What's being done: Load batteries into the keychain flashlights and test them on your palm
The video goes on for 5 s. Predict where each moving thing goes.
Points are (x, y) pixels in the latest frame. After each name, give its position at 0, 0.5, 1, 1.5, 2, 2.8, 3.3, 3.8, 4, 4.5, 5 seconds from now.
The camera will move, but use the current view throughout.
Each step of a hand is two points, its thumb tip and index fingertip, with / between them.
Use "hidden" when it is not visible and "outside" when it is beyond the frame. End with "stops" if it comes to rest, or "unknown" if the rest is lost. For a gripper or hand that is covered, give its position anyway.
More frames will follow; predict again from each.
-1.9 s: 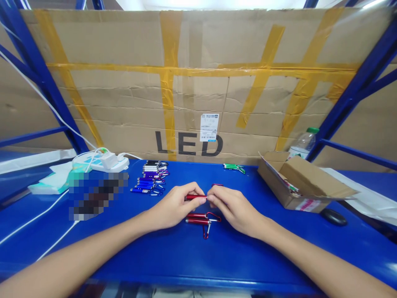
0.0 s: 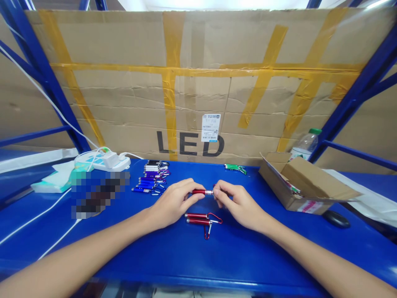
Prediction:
red keychain flashlight: (201, 192) (201, 189) (201, 193) (200, 196) (200, 197) (199, 201) stops
red keychain flashlight: (196, 216) (196, 216) (196, 216) (196, 216) (196, 216) (196, 216) (197, 216) (196, 208) stops
red keychain flashlight: (198, 222) (198, 222) (198, 222) (198, 222) (198, 222) (198, 222) (199, 219) (196, 211) stops
left hand: (203, 194)/(206, 193) (201, 191)/(204, 188) (200, 196)/(201, 194) (199, 198)/(201, 196) (200, 198)/(201, 198) (199, 203)/(199, 201) (206, 227)/(202, 215) (204, 213)/(199, 209) (203, 212)/(199, 207) stops
right hand: (213, 189)/(218, 202) (214, 186)/(218, 199) (213, 191)/(215, 199) (212, 201)/(208, 195) (211, 200)/(210, 200) (210, 201)/(213, 203) (215, 211)/(218, 216) (207, 213)/(214, 208) (206, 222)/(211, 214) (207, 228)/(207, 224) (213, 217)/(215, 215)

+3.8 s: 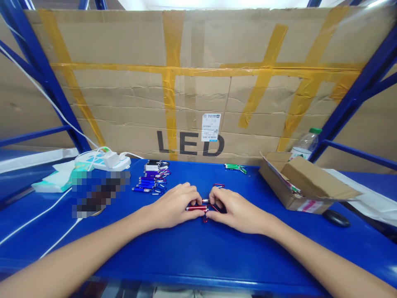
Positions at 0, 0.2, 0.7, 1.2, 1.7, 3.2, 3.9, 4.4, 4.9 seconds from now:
red carabiner clip: (218, 186) (218, 186) (218, 186) (218, 186) (218, 186) hidden (218, 191) (216, 192) (212, 194)
left hand: (204, 213)/(199, 208) (203, 211)/(199, 206) (203, 210)/(198, 205) (202, 210)/(198, 204) (202, 210)/(198, 204) (200, 206)/(199, 196) (200, 206)/(202, 197) (202, 210)/(207, 201) (202, 212)/(205, 201)
right hand: (207, 212)/(214, 208) (206, 222)/(211, 214) (207, 227)/(208, 224) (213, 216)/(216, 215) (217, 205)/(211, 203) (223, 191)/(212, 184) (221, 190)/(222, 195) (220, 191)/(221, 197) (216, 194)/(216, 200)

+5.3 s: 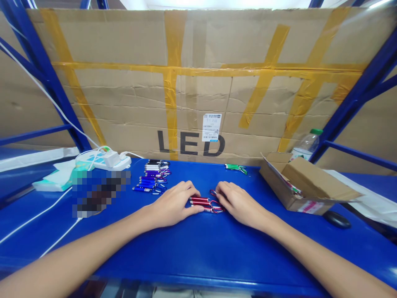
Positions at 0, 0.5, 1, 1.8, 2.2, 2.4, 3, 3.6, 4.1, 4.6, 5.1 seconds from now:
red keychain flashlight: (199, 199) (199, 202) (195, 203) (197, 192) (199, 194) (198, 193) (199, 194) (197, 192) (200, 194) (210, 191) (218, 185)
left hand: (203, 207)/(201, 199) (199, 201)/(200, 200) (198, 203)/(201, 202) (203, 195)/(206, 194) (204, 197)/(206, 194) (204, 197)/(205, 194) (205, 197)/(206, 195) (200, 191)/(202, 192) (202, 197)/(203, 196) (201, 191)/(202, 181) (191, 167)/(194, 172)
right hand: (218, 193)/(219, 198) (216, 195)/(219, 197) (216, 194)/(210, 192) (215, 190)/(209, 190) (213, 192)/(207, 194) (213, 192)/(207, 195) (211, 195)/(206, 200) (216, 189)/(210, 192) (210, 197)/(208, 193) (212, 193)/(212, 193) (218, 186)/(218, 192)

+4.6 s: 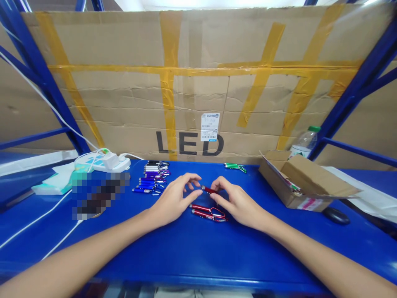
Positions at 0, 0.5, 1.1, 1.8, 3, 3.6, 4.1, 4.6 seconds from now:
red keychain flashlight: (209, 190) (217, 184) (216, 195) (215, 197) (217, 197) (218, 194) (216, 196) (220, 190)
left hand: (201, 191)/(202, 181) (190, 168)/(193, 172) (174, 159)/(191, 164) (175, 159)/(192, 166) (179, 160)/(197, 167) stops
right hand: (211, 192)/(211, 192) (217, 185)/(218, 192) (212, 196)/(212, 201) (213, 198)/(210, 202) (216, 198)/(213, 202) (215, 196)/(211, 198) (216, 198)/(211, 201) (217, 191)/(214, 193)

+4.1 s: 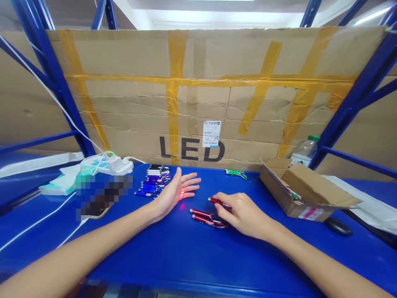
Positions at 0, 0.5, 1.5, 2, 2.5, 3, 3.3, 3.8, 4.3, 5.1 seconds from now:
right hand: (216, 204)/(212, 206) (218, 197)/(215, 199) (220, 196)/(216, 200) (218, 201)/(215, 205) (217, 203)/(214, 206) (216, 202)/(214, 206) (216, 198)/(214, 199) (217, 197)/(212, 193) (214, 205)/(208, 203) (213, 206)/(207, 204)

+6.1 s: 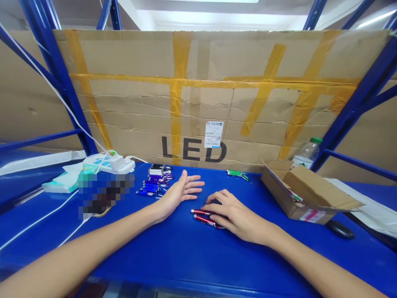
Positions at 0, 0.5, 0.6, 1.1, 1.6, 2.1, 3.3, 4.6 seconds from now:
red keychain flashlight: (201, 213) (208, 214) (211, 206) (218, 195) (220, 199) (222, 193) (220, 199) (221, 198)
red keychain flashlight: (204, 220) (205, 232) stops
right hand: (211, 216)/(201, 214) (211, 215)/(208, 216) (214, 208)/(210, 208) (219, 200)/(212, 198) (218, 202)/(213, 200) (220, 196)/(218, 198) (219, 202)/(214, 203) (221, 200)/(218, 202)

